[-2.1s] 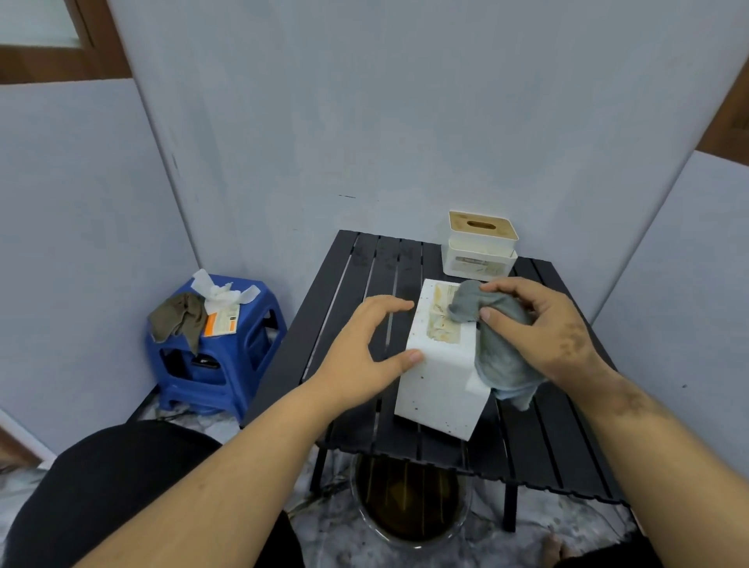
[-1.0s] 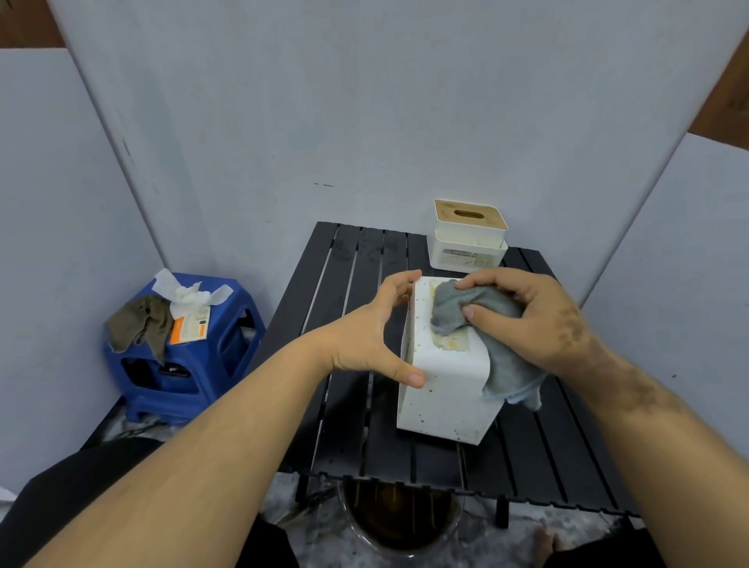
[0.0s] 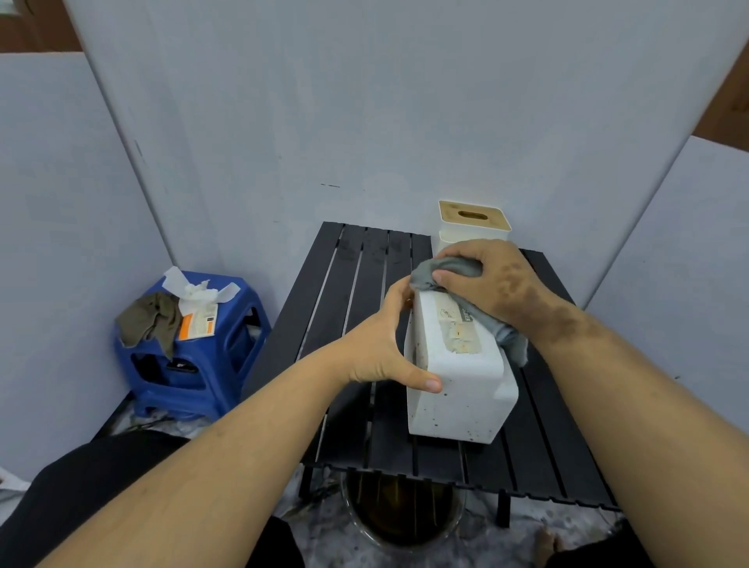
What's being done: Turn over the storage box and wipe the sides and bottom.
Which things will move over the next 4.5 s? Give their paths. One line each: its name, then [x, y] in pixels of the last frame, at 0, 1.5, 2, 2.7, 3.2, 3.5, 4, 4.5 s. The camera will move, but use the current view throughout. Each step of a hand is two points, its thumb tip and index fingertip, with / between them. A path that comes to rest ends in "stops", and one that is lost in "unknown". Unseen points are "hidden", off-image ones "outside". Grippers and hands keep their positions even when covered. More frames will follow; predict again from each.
white plastic storage box: [460, 368] [458, 367] [460, 363] [463, 362] [471, 374] [482, 373] [473, 379] [479, 374]
grey-blue cleaning cloth: [477, 308] [511, 370] [522, 381] [508, 390] [537, 376] [516, 325] [487, 347] [528, 432]
left hand: [441, 388]/[425, 280] [453, 391]/[423, 282] [452, 389]/[420, 282] [457, 390]/[424, 282] [464, 399]/[434, 286] stops
right hand: [435, 275]/[433, 263] [496, 369]/[487, 337] [510, 376]/[515, 356] [504, 394]/[505, 387] [514, 337]/[508, 317] [465, 274]/[454, 262] [491, 356]/[469, 342] [522, 440]/[511, 418]

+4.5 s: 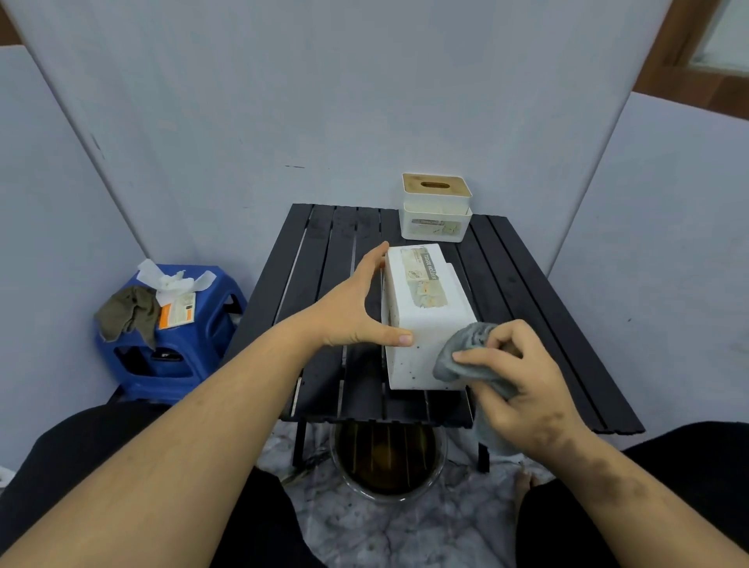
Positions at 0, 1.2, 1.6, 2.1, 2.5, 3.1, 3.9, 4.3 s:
white plastic storage box: [427, 319] [446, 309] [432, 295] [406, 292] [402, 298] [410, 304] stops
grey-blue cleaning cloth: [474, 365] [513, 362] [417, 302] [424, 336] [431, 343] [458, 274] [448, 257] [448, 248]
left hand: [415, 347]/[386, 248] [397, 311]/[443, 250] [394, 338]/[388, 264] [394, 347]/[374, 285] [400, 341]/[374, 284] [396, 351]/[377, 287] [394, 350]/[367, 288] [395, 348]/[370, 289]
right hand: [470, 373]/[459, 354] [504, 330]/[515, 303] [413, 320]/[406, 293] [416, 316]/[411, 297] [424, 317]/[421, 297] [454, 267]/[433, 256] [455, 250]/[433, 231] [454, 250]/[432, 235]

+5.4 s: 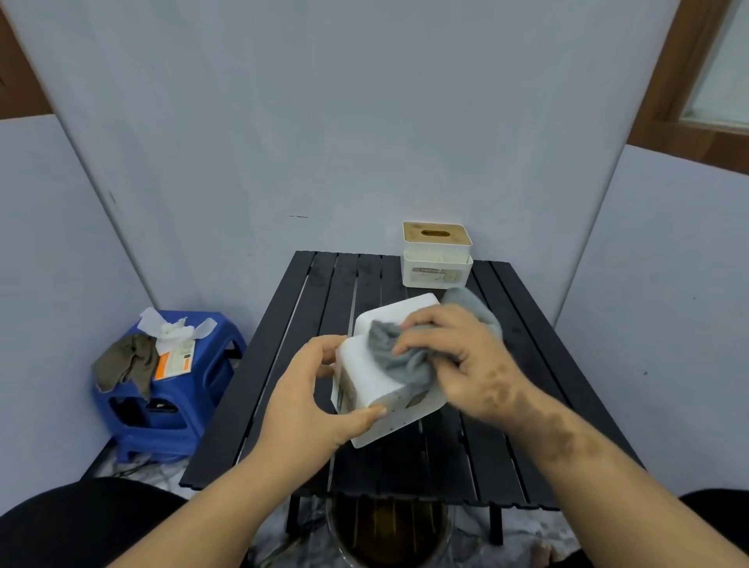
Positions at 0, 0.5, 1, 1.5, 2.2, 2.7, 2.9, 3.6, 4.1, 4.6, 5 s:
white plastic storage box: [392, 375] [391, 374] [402, 369] [405, 373] [432, 348] [406, 363] [403, 369] [397, 380] [387, 385] [376, 398] [387, 381]
grey-blue cleaning cloth: [415, 351] [422, 360] [527, 379] [514, 395] [502, 349] [443, 356] [462, 358] [454, 366] [404, 332] [436, 333] [404, 315]
left hand: [382, 414]/[357, 351] [377, 407]/[354, 345] [376, 371]/[346, 288] [451, 367]/[434, 303] [435, 369]/[443, 259] [401, 412]/[404, 296] [383, 414]/[387, 302] [352, 420]/[342, 328] [355, 415]/[344, 326] [350, 409]/[341, 324] [352, 408]/[339, 323]
right hand: [431, 349]/[397, 350] [441, 361]/[404, 355] [527, 354]/[511, 331] [501, 368]/[488, 341] [516, 354]/[494, 323] [473, 367]/[437, 342] [493, 363]/[456, 345] [481, 378]/[447, 352] [411, 334]/[382, 305] [362, 339]/[326, 309] [412, 318]/[382, 301]

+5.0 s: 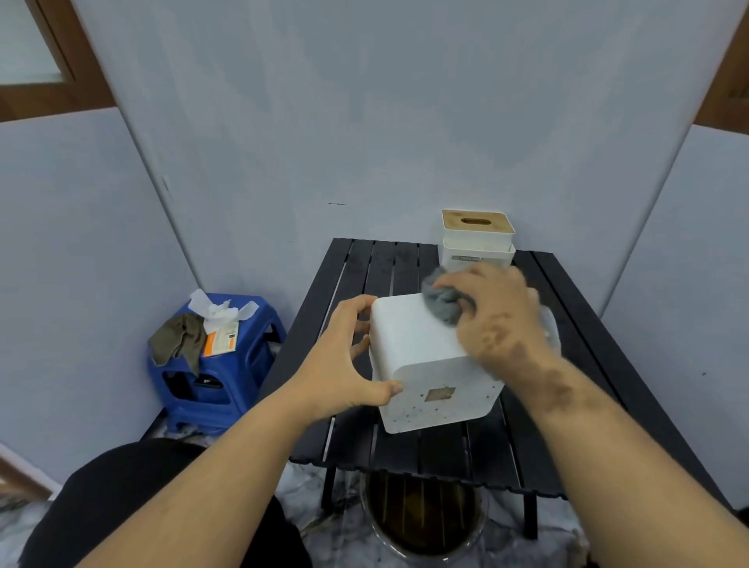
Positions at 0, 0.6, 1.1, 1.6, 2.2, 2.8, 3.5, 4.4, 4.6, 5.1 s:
white plastic storage box: [433, 363] [432, 355] [430, 359] [444, 362] [454, 368] [467, 333] [433, 356] [415, 369] [425, 357] [430, 358]
grey-blue cleaning cloth: [451, 299] [410, 363] [396, 350] [535, 378] [606, 396] [554, 441] [555, 386] [396, 315] [463, 308] [478, 303]
left hand: [398, 388]/[386, 304] [389, 388]/[387, 307] [396, 391]/[387, 306] [402, 389]/[386, 310] [504, 357]/[482, 277] [468, 335]/[470, 256] [384, 384]/[384, 294] [396, 378]/[382, 293] stops
right hand: [458, 302]/[428, 284] [422, 373]/[380, 357] [402, 354]/[366, 331] [531, 346]/[513, 312] [592, 375]/[572, 344] [554, 433]/[533, 414] [547, 355]/[537, 316] [403, 317]/[382, 296] [466, 298]/[448, 284] [479, 298]/[466, 279]

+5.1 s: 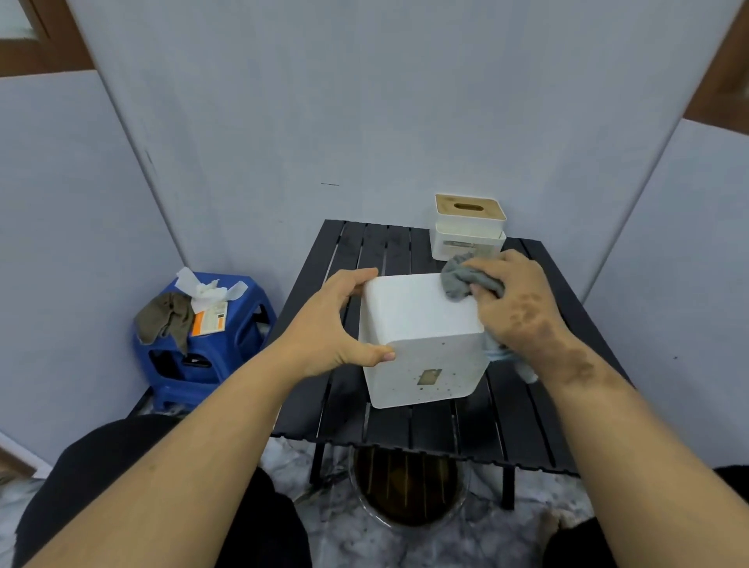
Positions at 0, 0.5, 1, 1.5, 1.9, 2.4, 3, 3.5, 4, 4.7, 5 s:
white plastic storage box: [425, 340] [423, 341] [425, 344] [428, 347] [428, 347] [436, 347] [444, 352] [440, 356] [435, 345] [407, 335] [394, 329]
grey-blue cleaning cloth: [472, 287] [481, 311] [493, 326] [494, 323] [470, 297] [507, 311] [532, 392] [536, 388] [517, 389] [462, 342] [432, 323]
left hand: [392, 356]/[378, 276] [397, 358]/[381, 277] [397, 365]/[384, 278] [399, 373]/[389, 281] [400, 374]/[390, 281] [402, 380]/[395, 284] [403, 382]/[402, 276] [437, 353]/[418, 253] [453, 304]/[448, 273] [389, 276]/[386, 273] [383, 274]/[377, 270]
right hand: [473, 282]/[461, 264] [485, 305]/[467, 281] [509, 329]/[479, 302] [504, 328]/[481, 301] [477, 290]/[459, 267] [505, 303]/[498, 275] [530, 364]/[525, 333] [533, 356]/[531, 327] [516, 363]/[525, 332] [464, 308]/[471, 283] [429, 308]/[433, 277]

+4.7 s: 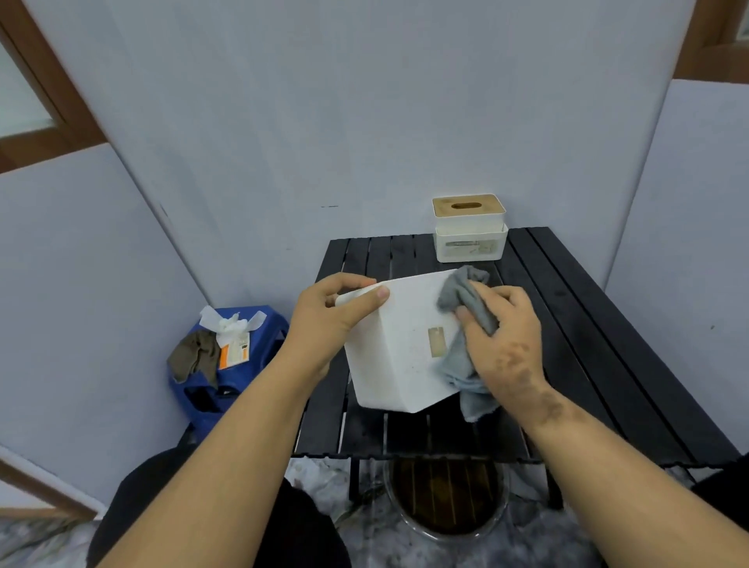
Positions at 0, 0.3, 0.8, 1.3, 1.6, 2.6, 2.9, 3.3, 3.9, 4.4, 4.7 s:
white plastic storage box: [407, 342] [394, 338] [400, 334] [397, 332] [393, 332] [390, 333] [387, 334] [388, 331] [387, 332] [393, 322] [399, 313]
grey-blue cleaning cloth: [466, 342] [432, 327] [461, 330] [467, 364] [445, 378] [447, 395] [478, 379] [452, 344] [453, 338] [471, 356] [488, 344]
left hand: [381, 288]/[379, 285] [376, 286]/[371, 284] [373, 287]/[366, 287] [370, 292]/[358, 290] [360, 290]/[350, 296] [343, 290]/[335, 301] [342, 292]/[333, 302] [353, 294]/[341, 303] [357, 294]/[343, 302] [346, 314]/[330, 284] [351, 358]/[334, 282]
right hand: [462, 307]/[467, 282] [427, 313]/[427, 282] [460, 302]/[460, 285] [462, 336]/[464, 322] [444, 357]/[434, 327] [448, 381]/[425, 346] [477, 354]/[467, 327] [454, 317]/[443, 299] [455, 321]/[449, 297] [466, 339]/[471, 308] [489, 328]/[488, 299]

